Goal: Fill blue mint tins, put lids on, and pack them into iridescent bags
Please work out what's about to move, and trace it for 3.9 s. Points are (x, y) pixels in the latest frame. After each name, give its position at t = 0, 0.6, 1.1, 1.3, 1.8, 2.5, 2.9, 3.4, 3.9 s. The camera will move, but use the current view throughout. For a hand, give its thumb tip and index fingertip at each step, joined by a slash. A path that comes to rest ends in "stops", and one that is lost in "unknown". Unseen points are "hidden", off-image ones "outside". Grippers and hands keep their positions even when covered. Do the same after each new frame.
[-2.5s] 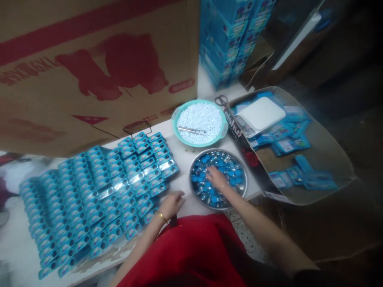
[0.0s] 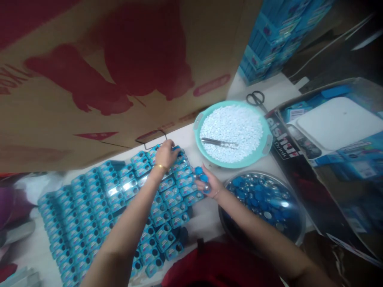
handful of blue round lids: (202, 179) (200, 182) (202, 178) (202, 183) (204, 178) (202, 177) (204, 186) (206, 186) (206, 201)
blue round lid: hidden hidden hidden (196, 177) (181, 157) stops
blue round lid: hidden hidden hidden hidden hidden hidden (198, 184) (184, 165) (185, 164)
left hand: (180, 150)/(176, 146) (178, 157)/(175, 159) (184, 159)/(182, 155) (196, 180)/(198, 179) (182, 163)/(179, 166) (183, 163)/(176, 167) (202, 184)/(202, 185) (189, 169)/(182, 175) (206, 192)/(202, 191)
right hand: (200, 162)/(196, 172) (195, 168)/(194, 172) (198, 164)/(200, 170) (196, 166)/(198, 175) (201, 164)/(201, 170) (199, 165)/(199, 171) (201, 168)/(201, 177) (204, 171)/(200, 177) (203, 179)/(198, 187)

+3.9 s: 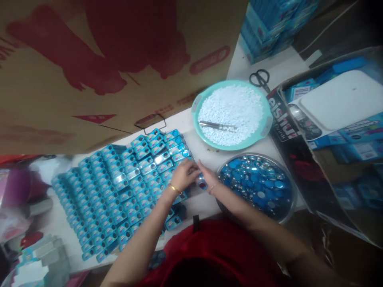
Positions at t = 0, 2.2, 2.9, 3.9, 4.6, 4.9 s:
handful of blue round lids: (201, 181) (217, 220) (212, 191) (211, 198) (200, 212) (199, 208)
left hand: (201, 172)/(197, 172) (184, 180)/(182, 178) (192, 167)/(184, 168) (197, 175)/(189, 175) (192, 205)/(187, 206) (183, 205)/(186, 203)
right hand: (198, 161)/(194, 169) (206, 207)/(204, 208) (210, 182)/(212, 185) (208, 186)/(210, 188) (196, 200)/(196, 202) (192, 210)/(191, 202)

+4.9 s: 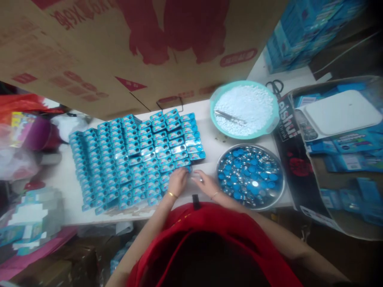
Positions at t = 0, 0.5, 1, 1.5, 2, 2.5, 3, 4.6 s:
handful of blue round lids: (199, 179) (198, 179) (197, 179) (203, 174) (198, 171) (194, 169) (194, 160) hidden
left hand: (186, 174)/(189, 174) (186, 168)/(170, 154) (197, 182)/(197, 180) (186, 165)/(185, 160) (187, 159)/(172, 144) (195, 167)/(196, 167) (185, 155)/(180, 157) (182, 144)/(177, 149)
right hand: (193, 179)/(193, 174) (190, 182)/(187, 168) (194, 181)/(194, 164) (198, 166)/(196, 171) (195, 170)/(188, 161) (191, 159)/(191, 157) (190, 159)/(190, 155) (221, 159)/(224, 154)

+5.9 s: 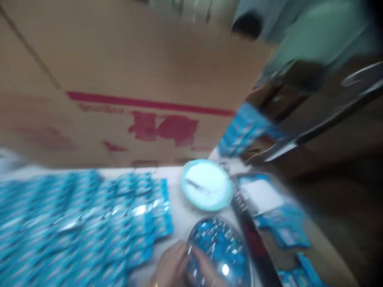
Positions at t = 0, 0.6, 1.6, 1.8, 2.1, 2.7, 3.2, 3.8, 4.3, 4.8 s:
handful of blue round lids: (194, 267) (167, 260) (162, 236) (162, 238) (162, 228) (162, 221) (155, 224) (160, 212) (157, 210) (161, 202)
right hand: (192, 236)/(188, 232) (167, 235)/(160, 261) (165, 214)/(155, 232) (164, 214)/(155, 232) (162, 214)/(158, 219) (165, 207)/(159, 210) (156, 206)/(149, 216) (160, 201)/(157, 207) (161, 194)/(157, 201) (162, 191)/(157, 198)

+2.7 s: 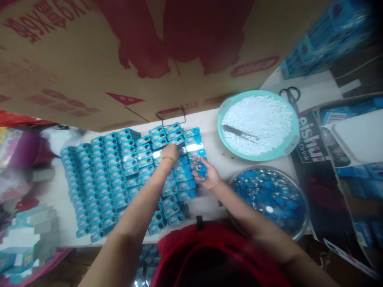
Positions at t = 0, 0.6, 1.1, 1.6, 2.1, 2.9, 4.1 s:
handful of blue round lids: (200, 170) (193, 173) (196, 162) (193, 160) (195, 153) hidden (189, 156)
left hand: (183, 151)/(178, 153) (189, 158)/(189, 160) (180, 142)/(174, 143) (188, 149)/(186, 150) (174, 131)/(170, 123) (177, 133)/(168, 120) (166, 125)/(166, 125)
right hand: (201, 157)/(195, 160) (191, 157)/(186, 166) (193, 151)/(192, 157) (193, 145)/(191, 151) (194, 141)/(190, 148) (181, 144)/(178, 136) (186, 145)/(187, 147)

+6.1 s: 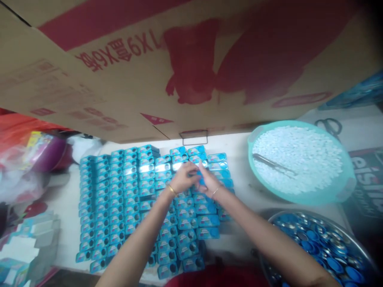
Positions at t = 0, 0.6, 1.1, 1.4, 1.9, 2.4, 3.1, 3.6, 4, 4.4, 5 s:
handful of blue round lids: hidden hidden hidden hidden hidden hidden hidden hidden (319, 277) (309, 271) (248, 263)
blue round lid: (197, 173) (182, 151) (183, 150) (183, 150) (183, 150) (183, 150) hidden hidden hidden hidden hidden
left hand: (197, 172)/(198, 170) (186, 157)/(179, 158) (203, 187)/(206, 186) (191, 168)/(191, 169) (186, 163)/(178, 165) (192, 187)/(192, 189) (190, 177)/(182, 178) (260, 259)/(258, 248) (233, 259)/(230, 259) (183, 189)/(182, 189) (189, 184)/(182, 185)
right hand: (199, 162)/(192, 174) (204, 161)/(194, 172) (208, 165)/(198, 172) (207, 160)/(199, 167) (204, 165)/(196, 172) unknown

